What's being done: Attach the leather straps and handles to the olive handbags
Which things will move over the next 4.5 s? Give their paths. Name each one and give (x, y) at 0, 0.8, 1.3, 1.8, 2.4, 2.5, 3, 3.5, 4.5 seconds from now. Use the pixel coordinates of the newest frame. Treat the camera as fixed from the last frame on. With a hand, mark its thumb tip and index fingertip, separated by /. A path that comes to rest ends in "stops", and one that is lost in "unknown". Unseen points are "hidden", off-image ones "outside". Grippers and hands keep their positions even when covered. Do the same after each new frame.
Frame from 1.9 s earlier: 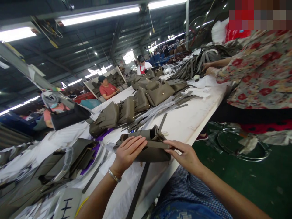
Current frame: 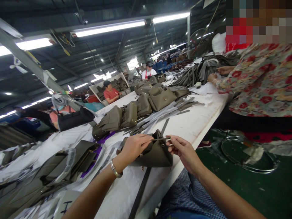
olive leather handbag: (151, 153) (151, 152) (150, 153) (149, 152) (149, 153) (149, 153) (147, 154) (152, 160) (147, 155)
olive leather strap: (157, 140) (158, 143) (158, 138) (149, 134) (155, 135) (156, 135) (156, 137) stops
left hand: (151, 142)/(154, 140) (152, 145)/(153, 140) (157, 141)/(158, 137) (149, 136)/(151, 133) (156, 133)/(150, 138) (157, 133)/(150, 137) (159, 135)/(151, 138) (161, 138)/(157, 139) (156, 135)/(150, 139)
right hand: (172, 138)/(167, 140) (170, 140)/(167, 139) (169, 137)/(165, 133) (159, 138)/(156, 131) (156, 140)/(157, 133) (157, 140)/(157, 134) (157, 140)/(159, 138) (158, 141)/(159, 138) (158, 143)/(158, 138)

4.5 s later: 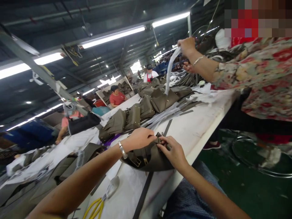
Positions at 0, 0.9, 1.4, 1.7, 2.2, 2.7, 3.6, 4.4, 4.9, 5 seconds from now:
olive leather handbag: (148, 157) (150, 158) (151, 159) (151, 160) (151, 161) (151, 160) (152, 161) stops
olive leather strap: (158, 140) (159, 142) (160, 143) (159, 145) (160, 147) (165, 150) (159, 148) (159, 150) (167, 154) (166, 154)
left hand: (156, 137)/(150, 141) (160, 139)/(154, 143) (158, 143)/(160, 141) (163, 153)/(160, 145) (163, 152)/(159, 147) (159, 151)/(157, 145) (158, 147)/(157, 145) (157, 151)/(156, 148) stops
right hand: (159, 144)/(159, 140) (158, 146)/(158, 142) (161, 147)/(161, 145) (163, 146)/(161, 147) (165, 150)/(164, 149) (179, 156)/(178, 156) (162, 147)/(163, 150) (162, 152)/(162, 153) (159, 141)/(159, 138) (161, 139)/(161, 136)

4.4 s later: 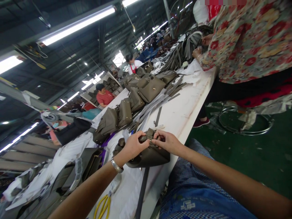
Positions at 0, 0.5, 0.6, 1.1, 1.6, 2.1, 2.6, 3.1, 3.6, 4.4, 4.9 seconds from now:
olive leather strap: (150, 139) (157, 141) (157, 141) (153, 140) (150, 140) (147, 142) (155, 142) (151, 139) (137, 140) (143, 131) (111, 157)
screwdriver with cream T-handle: hidden hidden hidden (169, 134) (161, 142) (156, 148) (162, 122) hidden hidden hidden hidden
clear plastic strap sleeve: hidden hidden hidden hidden hidden hidden hidden (126, 131) (115, 135) (105, 135) (89, 144)
left hand: (148, 140)/(147, 138) (148, 141)/(147, 139) (148, 140)/(146, 139) (148, 140)/(147, 139) (149, 141)/(148, 139) (148, 142)/(148, 139) (144, 137)/(146, 133) (127, 139)/(131, 135) (119, 141)/(120, 132) (90, 142)/(95, 138) (94, 144)/(94, 135)
right hand: (152, 140)/(154, 141) (152, 130)/(152, 127) (153, 128)/(152, 126) (161, 137)/(162, 143) (154, 145)/(156, 149) (151, 150)/(152, 153) (154, 126)/(157, 130) (130, 128)/(135, 132) (118, 125)/(131, 129) (126, 126)/(135, 122) (76, 147)/(81, 132)

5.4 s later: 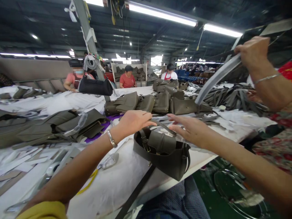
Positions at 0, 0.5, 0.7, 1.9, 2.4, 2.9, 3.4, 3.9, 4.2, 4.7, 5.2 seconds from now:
olive leather handbag: (161, 153) (160, 155) (161, 155) (159, 158) (159, 158) (161, 158) (163, 159) (161, 160) (159, 159) (160, 160) (158, 156)
olive leather strap: (168, 129) (168, 121) (171, 122) (145, 116) (152, 125) (157, 128) (163, 126) (158, 129) (153, 129) (151, 130) (145, 119)
clear plastic strap sleeve: (194, 145) (212, 149) (219, 151) stops
left hand: (156, 125)/(147, 121) (145, 144)/(148, 142) (146, 143)/(148, 141) (145, 125)/(149, 121) (149, 128)/(152, 117) (154, 137)/(158, 131) (155, 135)/(158, 127) (137, 120)/(140, 117) (134, 119)/(138, 117) (139, 123)/(144, 120) (154, 129)/(159, 125)
right hand: (170, 126)/(167, 117) (170, 127)/(169, 129) (171, 125)/(170, 129) (148, 125)/(147, 127) (148, 128)/(149, 129) (152, 134)/(153, 132) (162, 129)/(161, 130) (166, 135)/(166, 144) (163, 136)/(164, 145) (158, 135)/(157, 141) (155, 127)/(152, 117)

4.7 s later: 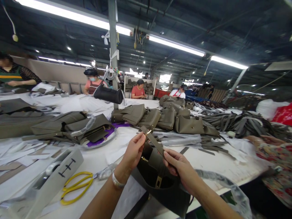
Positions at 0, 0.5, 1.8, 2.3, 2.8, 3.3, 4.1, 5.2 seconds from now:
olive leather handbag: (162, 181) (161, 175) (164, 181) (162, 182) (165, 175) (161, 186) stops
olive leather strap: (157, 145) (152, 133) (192, 132) (186, 166) (197, 167) (207, 166) (183, 150) (191, 149)
left hand: (147, 136)/(151, 134) (160, 145)/(165, 142) (168, 147)/(169, 140) (164, 148)/(167, 147) (161, 150)/(167, 143) (172, 155)/(173, 145) (170, 151)/(174, 148) (170, 150)/(171, 146)
right hand: (164, 151)/(162, 157) (161, 142)/(159, 132) (210, 121)/(202, 123) (167, 149)/(165, 142) (174, 149)/(171, 146) (182, 149)/(180, 146) (178, 151)/(177, 150) (183, 149)/(181, 150)

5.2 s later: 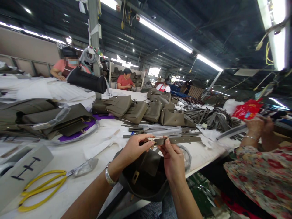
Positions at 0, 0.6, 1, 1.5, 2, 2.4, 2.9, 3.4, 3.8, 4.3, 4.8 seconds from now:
olive leather handbag: (144, 176) (145, 175) (142, 177) (141, 175) (144, 174) (145, 168) (145, 162) (141, 173) (141, 174) (143, 170) (144, 179)
olive leather strap: (173, 140) (169, 132) (171, 113) (162, 136) (148, 138) (139, 138) (126, 136) (154, 122) (162, 119) (164, 124) (142, 143)
clear plastic strap sleeve: (186, 155) (171, 146) (177, 149) (174, 149) (178, 155) (181, 160) (184, 166) (173, 147) (173, 151) (162, 152) (159, 167)
left hand: (154, 142)/(155, 137) (147, 148)/(149, 137) (142, 141)/(140, 133) (140, 139)/(140, 133) (144, 142)/(146, 132) (134, 140)/(134, 136) (100, 138)/(97, 136) (131, 140)/(133, 131) (141, 142)/(144, 135) (128, 145)/(129, 138) (136, 149)/(135, 141)
right hand: (166, 141)/(164, 141) (181, 131)/(179, 124) (176, 115)/(176, 132) (168, 132)/(173, 143) (145, 148)/(145, 132) (143, 144)/(144, 137) (149, 145)/(146, 137) (158, 104)/(152, 100) (188, 86)/(179, 90) (204, 92)/(197, 96) (142, 141)/(150, 151)

